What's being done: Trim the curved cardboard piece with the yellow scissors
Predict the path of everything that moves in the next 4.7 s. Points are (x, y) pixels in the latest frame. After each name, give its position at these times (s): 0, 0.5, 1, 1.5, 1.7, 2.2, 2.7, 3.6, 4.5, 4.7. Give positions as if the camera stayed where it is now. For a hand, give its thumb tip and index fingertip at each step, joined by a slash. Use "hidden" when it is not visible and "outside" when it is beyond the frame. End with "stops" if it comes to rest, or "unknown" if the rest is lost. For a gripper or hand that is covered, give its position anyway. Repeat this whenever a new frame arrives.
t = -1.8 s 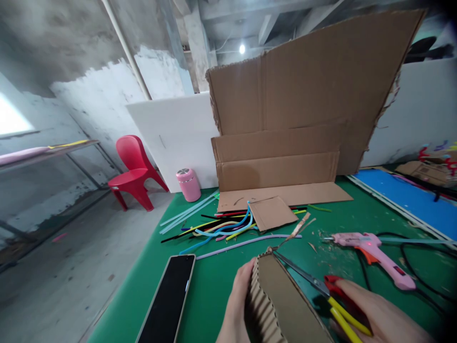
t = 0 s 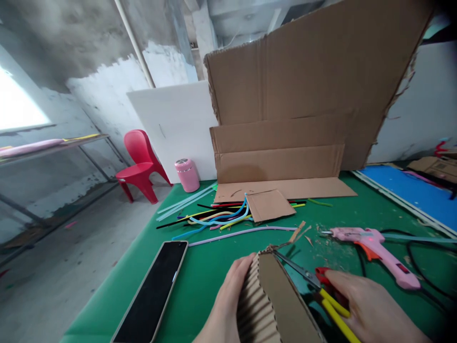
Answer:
yellow and red scissors: (318, 287) (330, 268) (315, 287) (306, 279) (309, 282) (324, 268) stops
curved cardboard piece with corrugated rim: (275, 303) (274, 300) (263, 280) (258, 274) (256, 271) (251, 263) (246, 260) stops
left hand: (263, 299)/(256, 256) outside/(261, 259) (229, 263)/(236, 248) (275, 302)/(231, 249) (263, 288)/(234, 247) (251, 281)/(231, 240) (246, 273)/(226, 239) (246, 276)/(225, 240) (243, 269)/(223, 238) (243, 270)/(223, 238)
right hand: (324, 295)/(324, 300) (317, 284)/(320, 292) (306, 305)/(305, 302) (307, 303)/(296, 287) (309, 302)/(298, 287) (324, 281)/(325, 260) unknown

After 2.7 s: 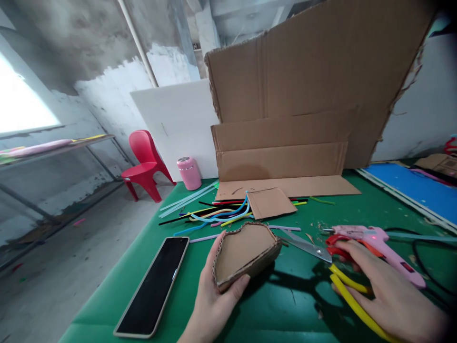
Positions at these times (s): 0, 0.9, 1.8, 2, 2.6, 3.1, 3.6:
yellow and red scissors: (325, 266) (327, 267) (329, 266) (327, 266) (313, 270) (315, 268) (308, 276)
curved cardboard piece with corrugated rim: (245, 255) (242, 257) (242, 254) (244, 255) (245, 268) (265, 275) (262, 275)
left hand: (244, 268)/(225, 235) (244, 271)/(224, 235) (241, 263)/(223, 233) (240, 264)/(222, 234) (258, 287)/(221, 244) (284, 309)/(259, 264) (282, 303)/(264, 273)

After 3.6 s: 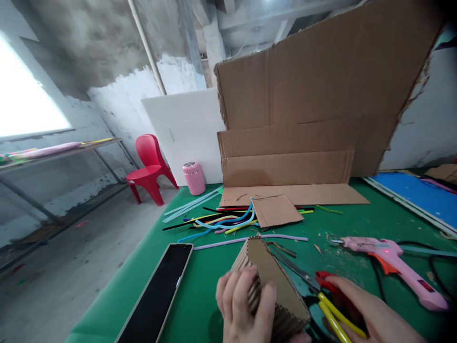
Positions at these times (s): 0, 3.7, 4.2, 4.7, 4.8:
yellow and red scissors: (318, 291) hidden hidden (321, 299) (321, 298)
curved cardboard piece with corrugated rim: (271, 289) (277, 296) (279, 297) stops
left hand: (293, 320)/(274, 286) (258, 297)/(238, 257) (238, 294)/(238, 263) (241, 294)/(242, 264) (242, 295)/(242, 264)

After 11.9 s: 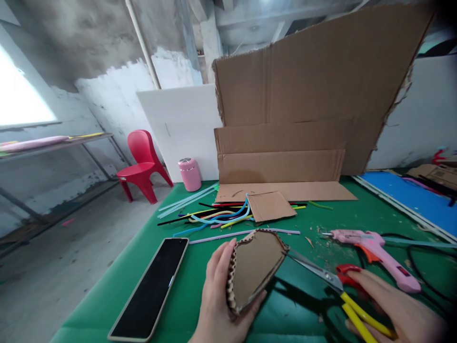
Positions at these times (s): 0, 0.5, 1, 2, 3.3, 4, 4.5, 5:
yellow and red scissors: hidden (335, 286) (332, 283) (330, 281) (322, 279) stops

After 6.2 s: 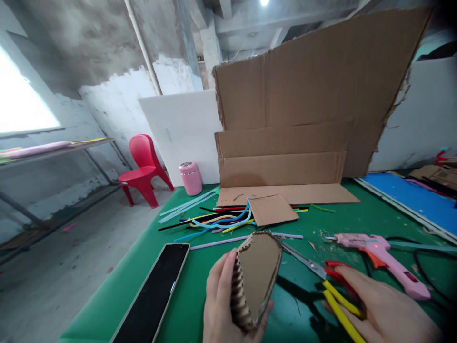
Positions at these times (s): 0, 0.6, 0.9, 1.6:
left hand: (257, 293)/(234, 254) (262, 296)/(234, 251) (260, 297)/(235, 249) (267, 303)/(239, 250)

